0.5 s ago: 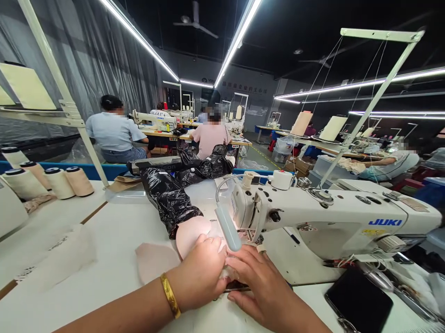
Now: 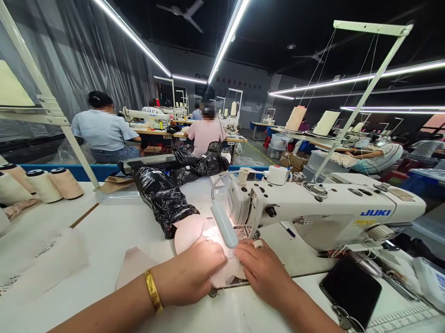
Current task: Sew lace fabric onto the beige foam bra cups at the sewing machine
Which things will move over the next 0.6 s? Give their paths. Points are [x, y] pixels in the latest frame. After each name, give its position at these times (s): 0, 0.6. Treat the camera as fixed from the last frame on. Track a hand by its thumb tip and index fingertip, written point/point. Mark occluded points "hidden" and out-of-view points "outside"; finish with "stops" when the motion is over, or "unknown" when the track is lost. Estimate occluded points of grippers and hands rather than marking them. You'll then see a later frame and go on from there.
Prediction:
left hand: [203, 278]/[215, 277] [203, 268]/[213, 273]
right hand: [249, 259]/[232, 257] [246, 269]/[226, 265]

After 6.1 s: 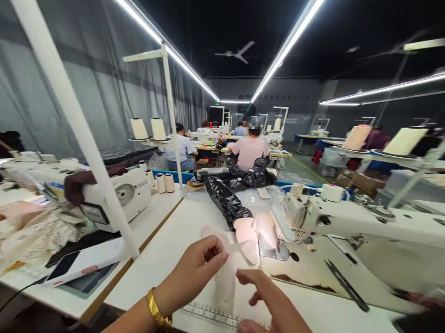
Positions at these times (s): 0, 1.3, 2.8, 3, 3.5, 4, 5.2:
sheer pale lace piece: [225, 280] [252, 283] [266, 247] [262, 241] [264, 245] [256, 245] [254, 244]
left hand: [229, 253]/[221, 262] [215, 242]/[222, 247] [260, 261]/[265, 269] [261, 258]/[266, 266] [268, 255]/[271, 263] [268, 260]/[271, 264] [270, 262]/[278, 269]

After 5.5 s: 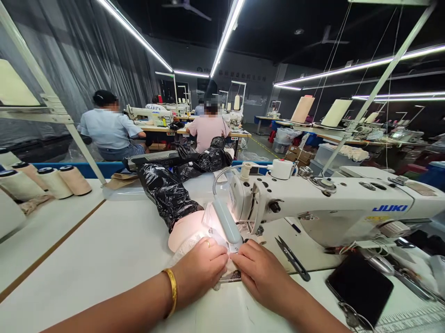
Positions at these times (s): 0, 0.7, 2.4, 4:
sheer pale lace piece: [203, 244] [211, 239] [195, 309] hidden
left hand: [224, 262]/[224, 270] [227, 249]/[227, 249] outside [222, 328]/[223, 329]
right hand: [245, 266]/[235, 269] [246, 255]/[234, 256] outside/[214, 304] [238, 293]/[238, 300]

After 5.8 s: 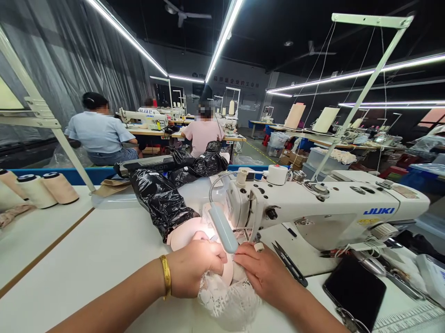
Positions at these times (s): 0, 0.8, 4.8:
beige foam bra cup: [220, 269] [218, 280] [216, 260]
sheer pale lace piece: [227, 294] [224, 301] [225, 271]
left hand: [207, 285]/[214, 286] [204, 286]/[213, 288] [211, 273]/[223, 261]
right hand: [248, 264]/[232, 266] [241, 277]/[226, 275] [248, 266]/[237, 254]

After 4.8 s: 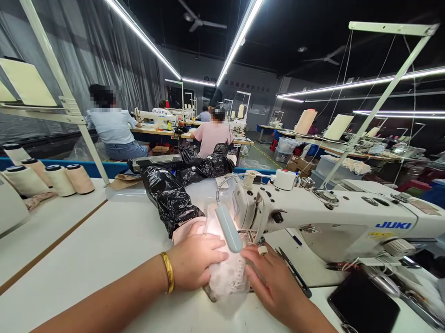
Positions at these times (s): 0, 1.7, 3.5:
beige foam bra cup: [219, 259] [204, 250] [202, 243]
sheer pale lace piece: [227, 271] [223, 268] [223, 255]
right hand: [250, 268]/[240, 255] [240, 274]/[225, 272] [251, 260]/[237, 261]

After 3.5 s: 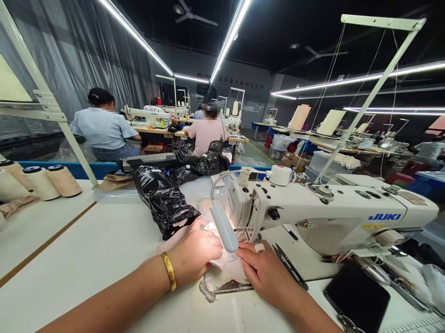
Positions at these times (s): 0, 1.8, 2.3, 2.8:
beige foam bra cup: [198, 243] [192, 248] [186, 253] [195, 242]
sheer pale lace piece: [220, 255] [221, 255] [215, 251] [211, 234]
right hand: [248, 259]/[234, 260] [249, 259]/[240, 252] [246, 276]/[232, 281] [244, 264]/[228, 260]

